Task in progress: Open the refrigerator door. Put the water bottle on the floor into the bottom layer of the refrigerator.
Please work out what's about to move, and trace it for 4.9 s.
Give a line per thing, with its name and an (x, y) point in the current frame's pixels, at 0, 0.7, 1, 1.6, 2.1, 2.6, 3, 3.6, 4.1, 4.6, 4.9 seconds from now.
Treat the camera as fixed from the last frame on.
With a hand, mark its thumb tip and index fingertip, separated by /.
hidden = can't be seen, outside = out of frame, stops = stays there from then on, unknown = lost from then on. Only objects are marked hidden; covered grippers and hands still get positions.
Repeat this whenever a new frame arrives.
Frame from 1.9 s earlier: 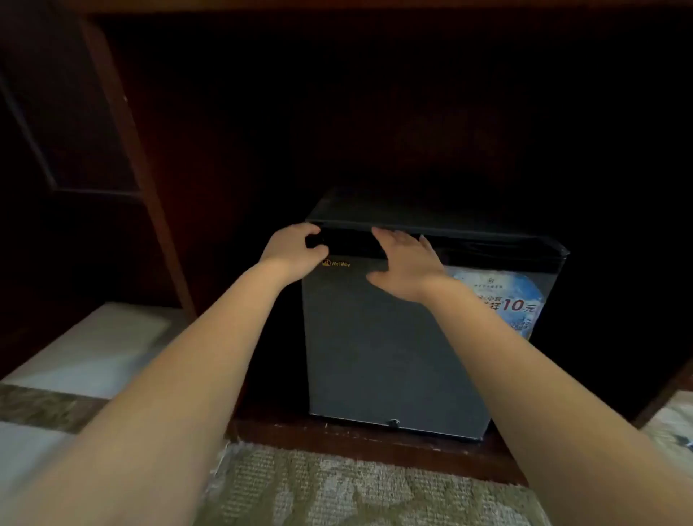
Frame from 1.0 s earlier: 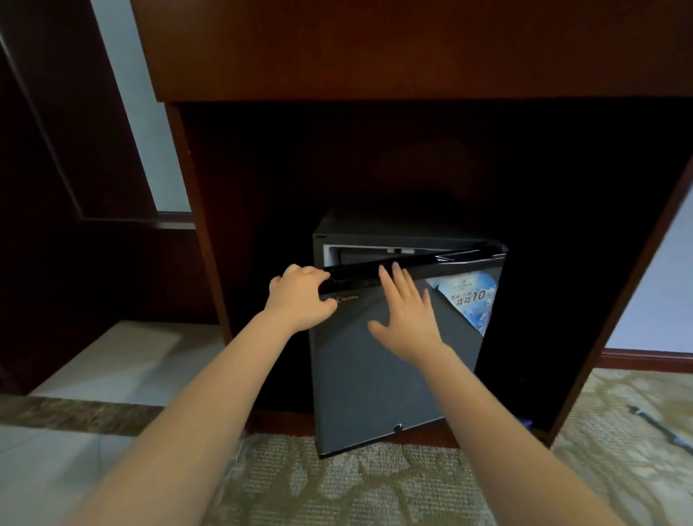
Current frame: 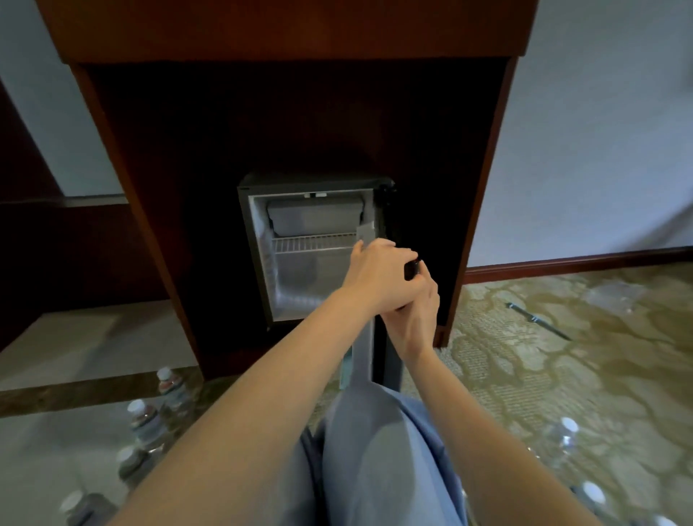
mini fridge door: (379, 314) (451, 293) (455, 285) stops
clear water bottle with white cap: hidden (493, 512) (493, 512) (493, 512) (493, 512) (483, 504) (449, 405) (441, 396) (438, 400) (435, 386) (416, 372)
clear water bottle with white cap: hidden (521, 496) (521, 496) (521, 496) (521, 496) (521, 496) (521, 496) (521, 496) (506, 494) (481, 481) (459, 451)
left hand: (422, 270)/(418, 248) (473, 270)/(461, 259) (490, 271)/(476, 257) (467, 330)/(462, 334) (459, 384)/(450, 380) (450, 404)/(446, 399) (452, 410)/(439, 395) (457, 410)/(446, 392) (455, 413)/(443, 390) (456, 399)/(440, 380) (437, 385)/(418, 365)
right hand: (377, 290)/(417, 259) (529, 269)/(545, 258) (546, 260)/(561, 250) (525, 376)/(522, 379) (475, 459)/(481, 458) (473, 461)/(470, 456) (457, 374)/(457, 368) (494, 410)/(498, 412) (491, 476)/(515, 461) (469, 487)/(493, 475) (447, 435)/(473, 448)

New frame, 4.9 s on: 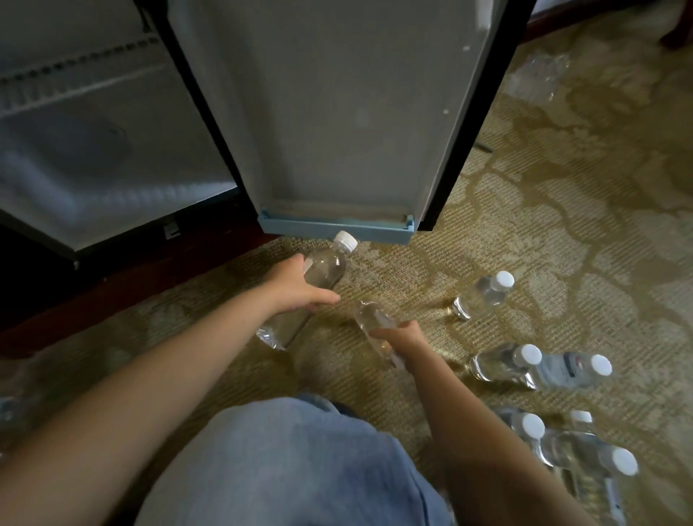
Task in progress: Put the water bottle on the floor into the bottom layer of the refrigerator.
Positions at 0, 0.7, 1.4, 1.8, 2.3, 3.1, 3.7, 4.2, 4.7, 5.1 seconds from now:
clear water bottle with white cap: (307, 291) (55, 327) outside outside (14, 193) (57, 163) (61, 159) (44, 145) (42, 145) (35, 142)
clear water bottle with white cap: (384, 334) (221, 264) (25, 138) (80, 157) (88, 133) (111, 154) (115, 150) (110, 147) (93, 148) (73, 112)
left hand: (342, 298)/(313, 268) (136, 268)/(105, 260) outside outside (65, 188)/(19, 173) (90, 164)/(68, 167) (102, 175)/(84, 177) (66, 147)/(45, 162) (62, 174)/(66, 181) (95, 198)/(89, 199)
right hand: (368, 334)/(400, 327) (202, 278)/(236, 235) outside/(42, 108) (38, 120)/(84, 122) (53, 121)/(73, 105) (81, 143)/(98, 134) (93, 149)/(105, 120) (91, 149)/(105, 122) (71, 149)/(79, 123) (23, 114)/(59, 88)

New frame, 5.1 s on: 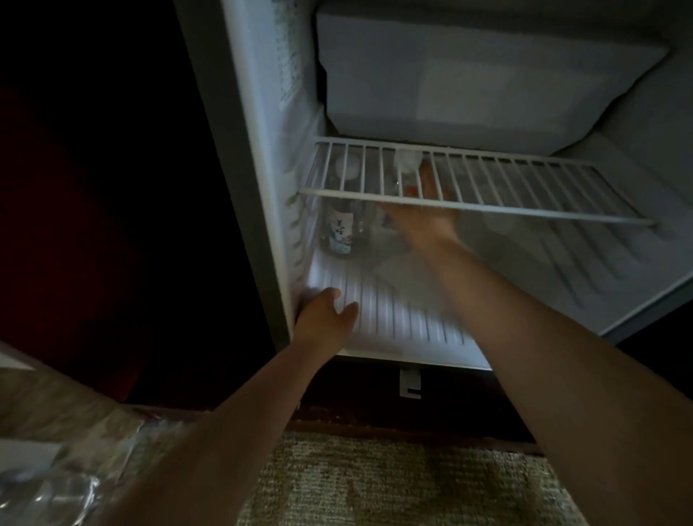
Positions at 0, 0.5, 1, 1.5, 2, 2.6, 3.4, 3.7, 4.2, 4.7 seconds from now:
clear water bottle with white cap: (403, 201) (391, 209) (398, 216) (400, 214) (399, 214) (393, 215) (398, 219) stops
left hand: (354, 299)/(338, 288) (360, 262)/(345, 233) (350, 217)/(353, 210) (382, 193)/(358, 187) (369, 225)/(330, 231) (368, 231)/(358, 240) (547, 411)/(522, 401) unknown
right hand: (365, 188)/(402, 169) (362, 212)/(394, 184) (377, 233)/(401, 207) (379, 232)/(411, 202) (381, 232)/(408, 202) (387, 263)/(388, 245) (539, 400)/(514, 384) outside unknown

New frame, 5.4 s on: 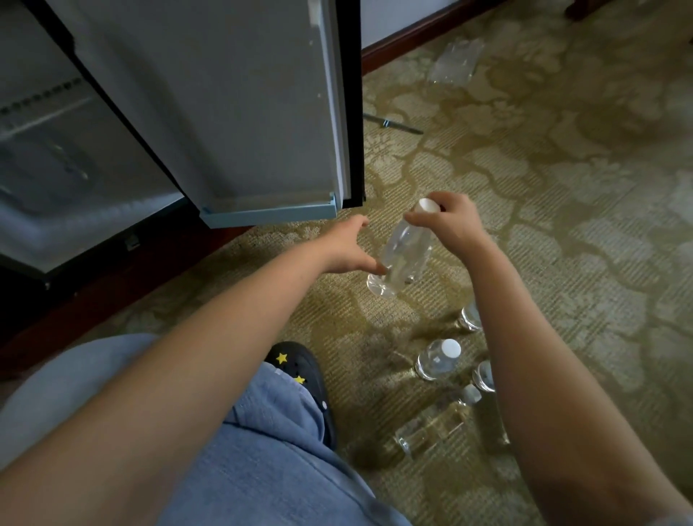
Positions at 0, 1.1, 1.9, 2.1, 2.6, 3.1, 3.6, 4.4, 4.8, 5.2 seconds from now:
clear water bottle with white cap: (403, 249) (334, 214) (223, 207) (117, 207) outside outside (67, 182) (71, 166) (71, 153) (68, 149)
clear water bottle with white cap: hidden (414, 254) (315, 238) (255, 214) (73, 177) (67, 176) (95, 161) (114, 164) stops
left hand: (390, 272)/(370, 218) (361, 243)/(340, 230) (253, 243)/(244, 212) (174, 233)/(149, 202) outside (40, 238)/(11, 229) (100, 190)/(75, 186) (103, 174)/(80, 182) (104, 163)/(98, 175) (92, 161)/(92, 179)
right hand: (403, 215)/(417, 220) (397, 250)/(426, 252) (297, 239)/(319, 224) (232, 219)/(257, 195) (20, 184)/(65, 139) (37, 187)/(60, 151) (84, 168)/(94, 146) (106, 173)/(114, 152) (110, 169)/(121, 156) (114, 170)/(122, 157)

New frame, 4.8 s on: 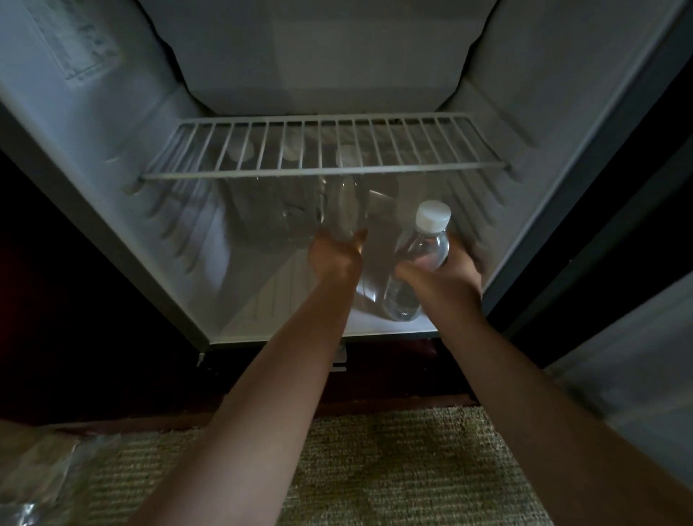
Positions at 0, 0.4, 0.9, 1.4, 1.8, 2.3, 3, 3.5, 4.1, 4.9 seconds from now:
clear water bottle with white cap: (416, 262) (416, 262) (402, 235) (402, 237) (395, 199) (384, 195) (386, 189) stops
left hand: (366, 228)/(342, 233) (352, 218)/(331, 233) (346, 254)/(346, 260) (336, 252)/(343, 270) (303, 280)/(304, 290) (300, 286)/(302, 286) (292, 362)/(293, 360) unknown
right hand: (399, 264)/(415, 246) (401, 267)/(416, 248) (381, 247)/(397, 220) (374, 277)/(413, 255) (369, 235)/(395, 219) (351, 240)/(386, 222) (404, 369)/(409, 359) unknown

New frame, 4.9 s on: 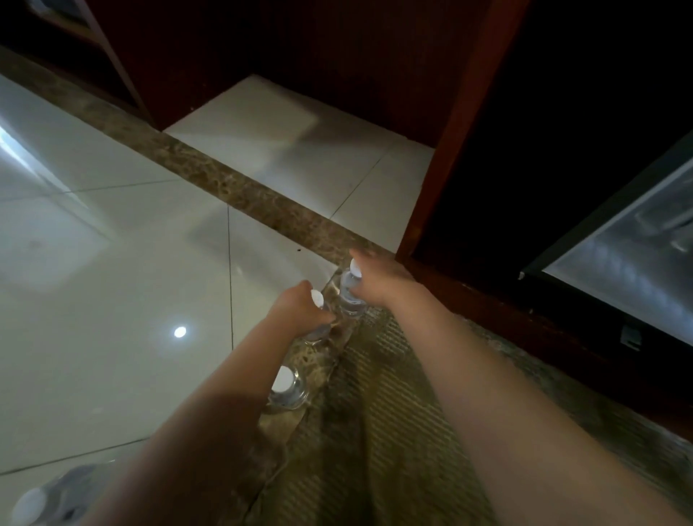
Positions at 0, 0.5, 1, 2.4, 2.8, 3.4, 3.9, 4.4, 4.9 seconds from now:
clear water bottle with white cap: (353, 289) (359, 288) (399, 291) outside outside outside outside outside outside
clear water bottle with white cap: (315, 319) (315, 317) (340, 292) outside outside outside (689, 258) outside outside
left hand: (335, 313)/(314, 299) (338, 309)/(325, 305) (351, 273)/(332, 268) outside outside outside outside outside outside
right hand: (351, 277)/(351, 249) (350, 277)/(360, 258) (399, 266)/(407, 251) outside outside outside outside outside outside

